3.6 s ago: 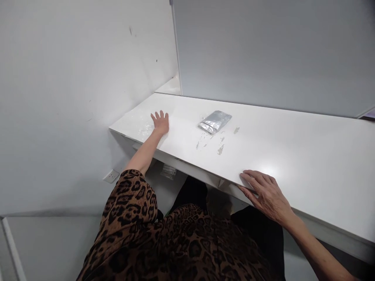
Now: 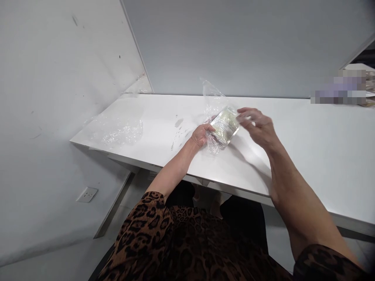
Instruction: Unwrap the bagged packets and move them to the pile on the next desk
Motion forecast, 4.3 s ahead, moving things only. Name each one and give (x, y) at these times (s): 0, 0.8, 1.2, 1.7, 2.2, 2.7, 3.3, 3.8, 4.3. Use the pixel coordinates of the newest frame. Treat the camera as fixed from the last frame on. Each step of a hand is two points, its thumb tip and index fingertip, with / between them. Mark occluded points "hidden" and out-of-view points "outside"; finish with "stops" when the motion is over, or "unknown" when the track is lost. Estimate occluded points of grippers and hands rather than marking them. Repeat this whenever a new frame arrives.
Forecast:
silver and green foil packets: (224, 126) (231, 126) (223, 123) (233, 131) (232, 126) (249, 123) (245, 132) (279, 137) (295, 143)
clear plastic wrapping sheet: (217, 119) (231, 126) (226, 128) (220, 134) (219, 135) (220, 137) (212, 135) (208, 136) (203, 143)
left hand: (214, 129)/(220, 114) (216, 120)/(222, 113) (215, 117)/(223, 110) (200, 114)/(204, 106) (200, 110)/(207, 102) (197, 109)/(205, 102) (178, 117)/(179, 113) (169, 123)/(169, 119) (205, 141)/(196, 129)

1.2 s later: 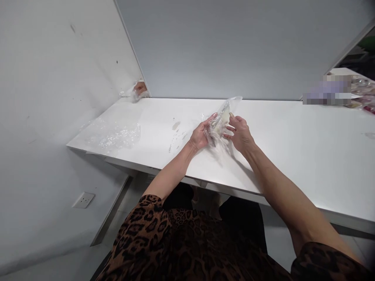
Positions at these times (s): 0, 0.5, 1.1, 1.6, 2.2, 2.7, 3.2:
silver and green foil packets: (219, 125) (229, 133) (227, 128) (244, 124) (240, 133) (272, 138) (287, 142)
clear plastic wrapping sheet: (221, 130) (216, 136) (215, 137) (217, 139) (209, 137) (206, 138) (200, 146)
left hand: (211, 120)/(218, 113) (196, 117)/(200, 109) (196, 113)/(203, 105) (194, 112)/(200, 105) (175, 120)/(176, 117) (166, 126)/(166, 122) (202, 142)/(193, 131)
right hand: (228, 115)/(229, 116) (230, 128)/(238, 122) (216, 130)/(224, 116) (246, 127)/(249, 114) (255, 124)/(257, 118) (236, 131)/(237, 134) (215, 143)/(216, 146)

